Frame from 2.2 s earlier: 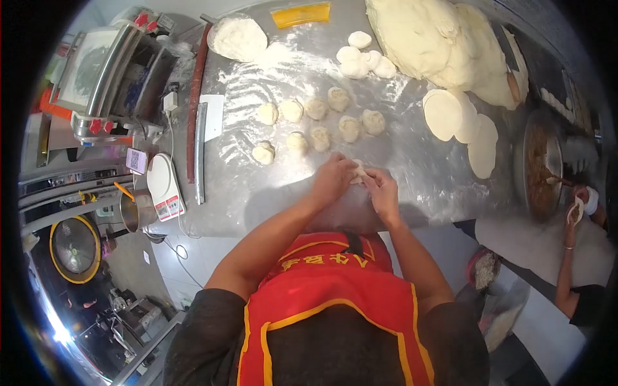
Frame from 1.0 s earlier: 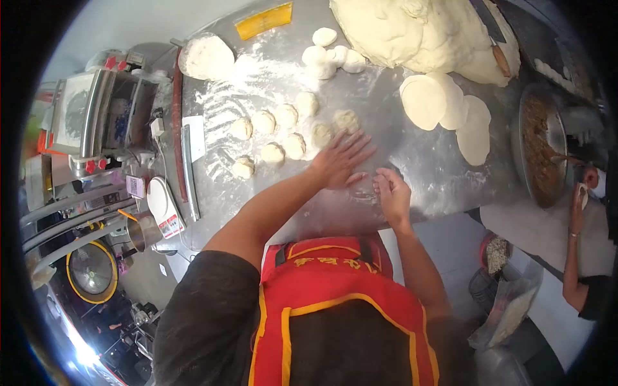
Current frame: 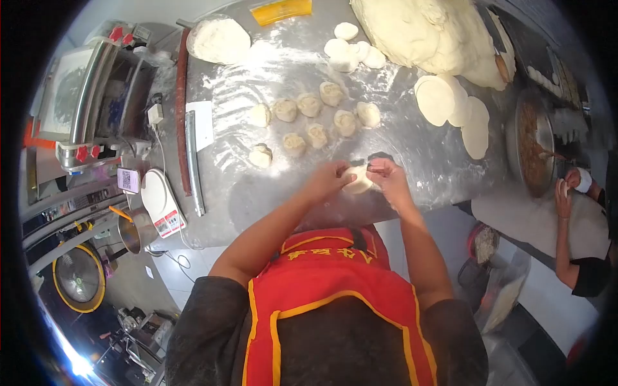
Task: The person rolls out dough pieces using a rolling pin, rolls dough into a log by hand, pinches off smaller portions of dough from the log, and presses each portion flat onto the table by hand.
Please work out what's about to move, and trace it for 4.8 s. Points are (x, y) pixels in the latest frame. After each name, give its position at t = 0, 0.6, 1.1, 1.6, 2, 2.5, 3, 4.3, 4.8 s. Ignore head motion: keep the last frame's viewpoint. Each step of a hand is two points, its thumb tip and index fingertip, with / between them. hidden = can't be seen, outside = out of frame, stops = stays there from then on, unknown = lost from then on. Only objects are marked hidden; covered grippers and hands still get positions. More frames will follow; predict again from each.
flattened dough disc: (358, 179) (362, 182) (349, 184) (347, 173) (356, 172) (346, 175) (333, 131) (289, 38) (289, 38)
left hand: (351, 176)/(351, 169) (361, 177)/(363, 167) (347, 168)/(348, 157) (326, 170)/(323, 163) (344, 181)/(336, 171) (283, 161)/(279, 153) (232, 152)/(218, 145) stops
right hand: (368, 175)/(371, 162) (373, 171)/(373, 159) (350, 156)/(371, 138) (346, 138)/(376, 124) (392, 156)/(403, 143) (339, 166)/(353, 142) (333, 129)/(336, 123) (310, 76)/(308, 65) (361, 94)/(366, 84)

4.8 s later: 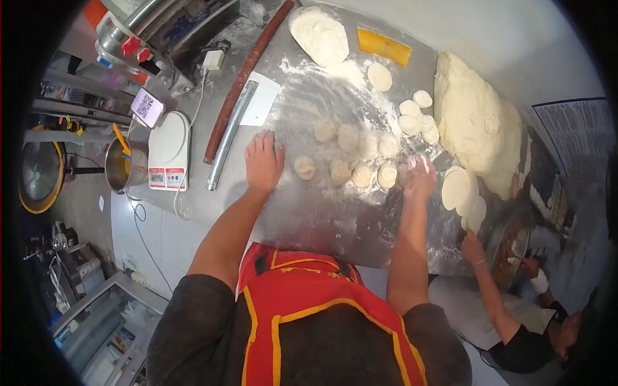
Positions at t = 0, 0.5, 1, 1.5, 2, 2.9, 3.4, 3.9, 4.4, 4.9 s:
small dough piece: (305, 167) (305, 167) (305, 167) (305, 167) (305, 167) (314, 163) (308, 162) (308, 162) (308, 162) (294, 161)
small dough piece: (340, 171) (340, 171) (340, 171) (340, 171) (340, 171) (340, 171) (340, 171) (340, 171) (337, 171) (313, 167)
left hand: (280, 148)/(271, 132) (279, 148)/(271, 133) (279, 147)/(271, 133) (280, 148)/(272, 133) (278, 146)/(273, 131) (336, 151)/(332, 123) (342, 116)/(340, 94) (358, 120)/(353, 101) (356, 160)/(360, 138) (303, 161)/(302, 146)
right hand: (412, 160)/(419, 154) (339, 171)/(342, 155) (394, 181)/(406, 169) (399, 178)/(408, 167) (363, 134)/(366, 120) (390, 163)/(404, 148) (379, 123)/(388, 105) (361, 120)/(373, 100) (374, 152)/(383, 133) (337, 154)/(352, 131)

